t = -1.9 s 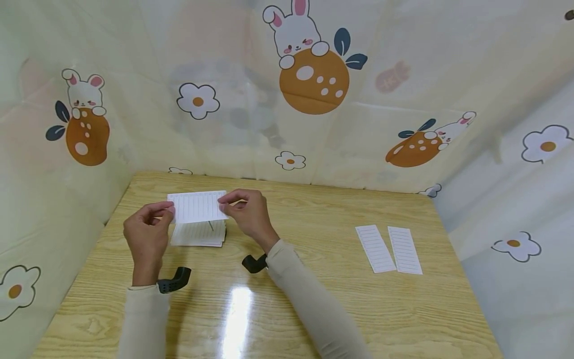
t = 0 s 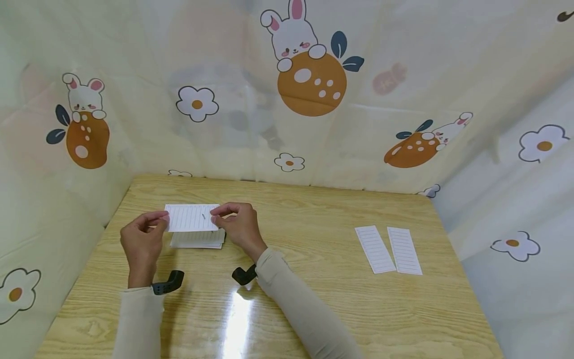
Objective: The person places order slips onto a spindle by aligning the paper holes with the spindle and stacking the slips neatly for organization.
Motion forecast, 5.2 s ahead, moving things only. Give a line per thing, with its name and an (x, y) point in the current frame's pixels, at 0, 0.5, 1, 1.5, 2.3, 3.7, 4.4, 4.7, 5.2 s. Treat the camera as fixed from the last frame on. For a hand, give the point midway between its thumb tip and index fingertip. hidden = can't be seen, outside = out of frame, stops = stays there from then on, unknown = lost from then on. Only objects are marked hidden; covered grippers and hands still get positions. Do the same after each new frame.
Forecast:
white lined order slip: (192, 217) (195, 222) (198, 226) (201, 231) stops
left hand: (181, 214) (185, 218) (188, 222) (191, 226) (193, 230) (216, 235) (267, 239) (286, 240) (318, 238)
right hand: (224, 215) (226, 220) (228, 224) (230, 228) (231, 231) (264, 228) (320, 234) (344, 241) (372, 249)

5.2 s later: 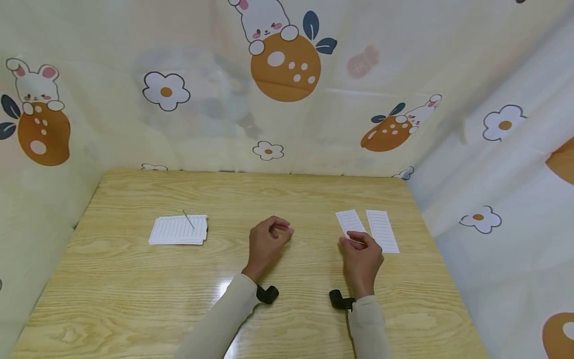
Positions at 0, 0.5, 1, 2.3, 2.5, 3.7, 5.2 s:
white lined order slip: (353, 227) (353, 227) (355, 230) (347, 232) (347, 231) (346, 233) (321, 227)
left hand: (300, 226) (326, 224) (343, 221) (343, 219) (343, 219) (342, 221) (313, 218)
right hand: (352, 233) (367, 236) (368, 238) (366, 238) (365, 240) (369, 243) (347, 230)

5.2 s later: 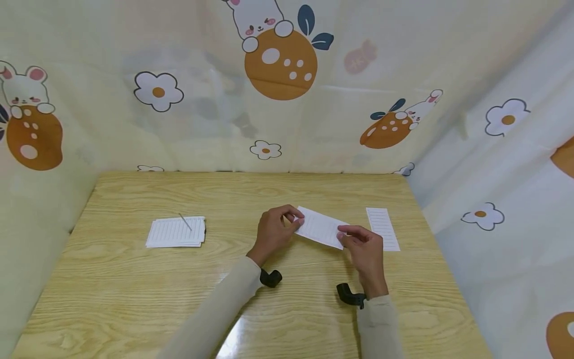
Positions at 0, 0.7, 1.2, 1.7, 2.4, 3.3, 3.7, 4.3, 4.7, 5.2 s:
white lined order slip: (320, 228) (291, 215) (270, 209) (239, 201) (197, 200) (159, 203) (155, 206) (159, 213) (163, 217) (169, 222)
left hand: (312, 218) (282, 208) (260, 203) (228, 197) (185, 196) (149, 200) (144, 203) (152, 209) (156, 213) (162, 217)
right hand: (346, 229) (319, 216) (299, 207) (272, 199) (234, 195) (200, 197) (195, 202) (197, 208) (200, 212) (204, 217)

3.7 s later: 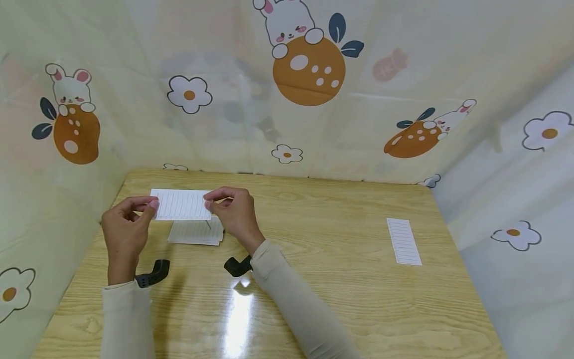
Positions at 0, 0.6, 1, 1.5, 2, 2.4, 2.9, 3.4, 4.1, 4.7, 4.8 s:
white lined order slip: (181, 204) (185, 211) (188, 215) (192, 220) (197, 226) (199, 230) stops
left hand: (170, 200) (176, 207) (180, 210) (185, 215) (190, 219) (193, 220) (194, 222) (188, 220) (227, 220) (274, 222) (281, 222)
right hand: (218, 202) (219, 208) (221, 212) (225, 217) (228, 223) (229, 226) (233, 225) (245, 222) (282, 218) (325, 226) (332, 227)

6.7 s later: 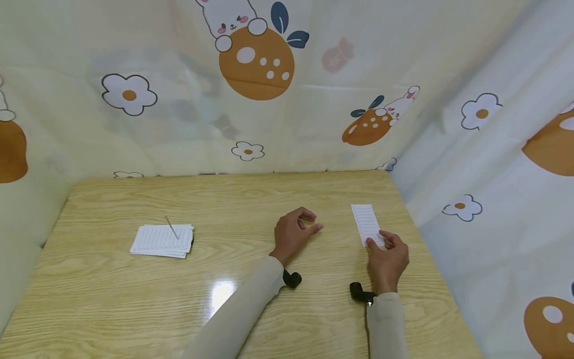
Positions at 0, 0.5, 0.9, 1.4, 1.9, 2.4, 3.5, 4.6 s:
white lined order slip: (368, 225) (361, 228) (358, 229) (353, 233) (354, 235) (354, 238) (338, 231) (285, 213)
left hand: (327, 221) (334, 221) (338, 220) (342, 221) (344, 222) (347, 225) (328, 220) (274, 206)
right hand: (381, 234) (380, 236) (380, 237) (377, 239) (377, 240) (376, 243) (361, 234) (313, 213)

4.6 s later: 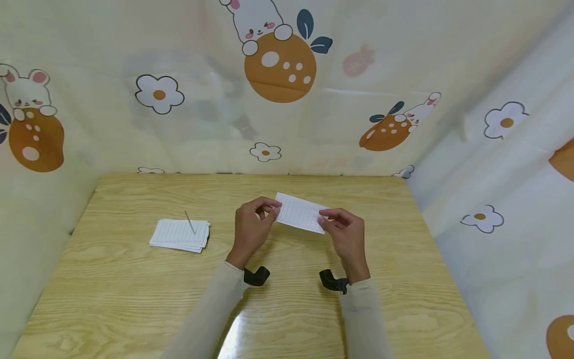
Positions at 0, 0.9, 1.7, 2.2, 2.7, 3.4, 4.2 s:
white lined order slip: (300, 213) (251, 202) (205, 201) (178, 199) (166, 202) (169, 211) (174, 221)
left hand: (290, 206) (239, 199) (190, 199) (163, 197) (153, 201) (158, 206) (166, 215)
right hand: (327, 215) (283, 201) (240, 199) (217, 197) (204, 200) (205, 208) (208, 218)

